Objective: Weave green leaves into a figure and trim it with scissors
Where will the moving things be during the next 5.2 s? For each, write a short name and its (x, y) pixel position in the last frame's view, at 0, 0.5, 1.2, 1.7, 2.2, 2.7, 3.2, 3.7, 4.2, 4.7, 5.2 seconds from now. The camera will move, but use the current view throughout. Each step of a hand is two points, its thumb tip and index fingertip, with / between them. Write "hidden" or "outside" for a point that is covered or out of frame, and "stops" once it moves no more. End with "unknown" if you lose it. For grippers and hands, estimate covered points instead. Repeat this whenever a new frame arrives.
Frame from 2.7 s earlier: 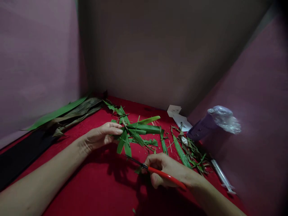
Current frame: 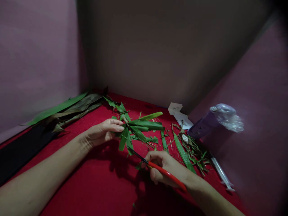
left hand: (124, 130)/(124, 125) (124, 131)/(124, 126) (124, 130)/(125, 127) (127, 131)/(128, 128) (127, 131)/(127, 130) stops
right hand: (149, 175)/(146, 170) (149, 176)/(147, 171) (145, 179)/(148, 169) (148, 174)/(148, 170) (144, 173)/(152, 171) (145, 175)/(150, 170) (146, 175)/(150, 171) (143, 174)/(150, 170) (145, 176)/(152, 171) (147, 175)/(151, 171) (147, 178)/(153, 173)

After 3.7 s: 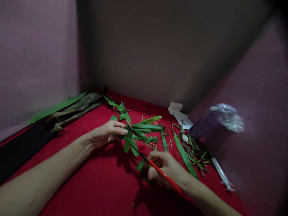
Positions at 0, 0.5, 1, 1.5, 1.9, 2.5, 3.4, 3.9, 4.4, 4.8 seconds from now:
right hand: (143, 174)/(151, 170) (146, 176)/(152, 171) (147, 175)/(152, 171) (148, 178)/(153, 172) (145, 178)/(151, 173) (146, 178)/(150, 172) (146, 177)/(149, 171) (144, 172)/(147, 167) stops

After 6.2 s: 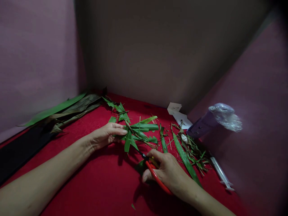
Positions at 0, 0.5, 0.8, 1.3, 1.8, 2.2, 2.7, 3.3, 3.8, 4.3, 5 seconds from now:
right hand: (144, 173)/(147, 165) (141, 174)/(149, 163) (143, 168)/(147, 162) (145, 170)/(147, 162) (147, 178)/(155, 171) (148, 182)/(159, 174) (144, 177)/(155, 173) (142, 176)/(154, 173) (141, 177)/(154, 173) (141, 175)/(154, 172) (144, 178)/(153, 173)

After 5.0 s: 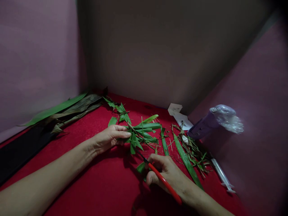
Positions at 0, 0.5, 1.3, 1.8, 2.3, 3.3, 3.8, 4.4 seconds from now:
scissors with red and yellow handles: (152, 167) (152, 167) (152, 168) (151, 168) (152, 168) (152, 172) (143, 174) (145, 177)
left hand: (132, 136)/(132, 135) (132, 136)/(131, 136) (132, 137)/(131, 138) (132, 137)/(131, 138) (133, 138)/(131, 139) (132, 136)/(131, 137) (129, 131)/(127, 129) (127, 132)/(128, 128)
right hand: (145, 180)/(153, 175) (147, 180)/(154, 175) (143, 182)/(154, 176) (146, 185)/(156, 177) (143, 180)/(158, 175) (145, 190)/(154, 182) (148, 178)/(144, 174) (184, 132)/(176, 133)

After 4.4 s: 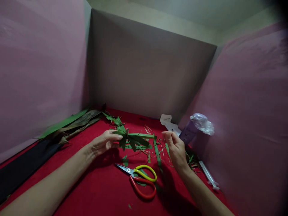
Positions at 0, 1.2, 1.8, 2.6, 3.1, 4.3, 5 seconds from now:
woven green leaf figure: (130, 139) (140, 144) (138, 145) (137, 146) (138, 147) (136, 147) (135, 147)
left hand: (123, 138)/(123, 135) (133, 144)/(132, 142) (133, 143)/(133, 141) (133, 145)/(135, 143) (135, 147)/(136, 142) (133, 144)/(133, 143) (132, 144)/(133, 143)
right hand: (165, 135)/(162, 137) (144, 150)/(144, 147) (143, 151)/(143, 148) (142, 153)/(141, 150) (142, 153)/(142, 150) (142, 155)/(138, 151) (142, 156)/(138, 152)

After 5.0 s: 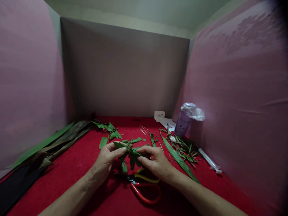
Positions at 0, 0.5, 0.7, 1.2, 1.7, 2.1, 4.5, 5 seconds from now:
left hand: (127, 148)/(127, 146) (126, 146)/(125, 146) (126, 147)/(125, 146) (125, 148)/(127, 146) (126, 148)/(125, 143) (129, 151)/(127, 142) (123, 146)/(123, 140) (124, 147)/(123, 140)
right hand: (139, 159)/(134, 156) (139, 160)/(133, 156) (139, 159)/(133, 156) (139, 158)/(134, 155) (138, 156)/(137, 150) (138, 156)/(138, 148) unknown

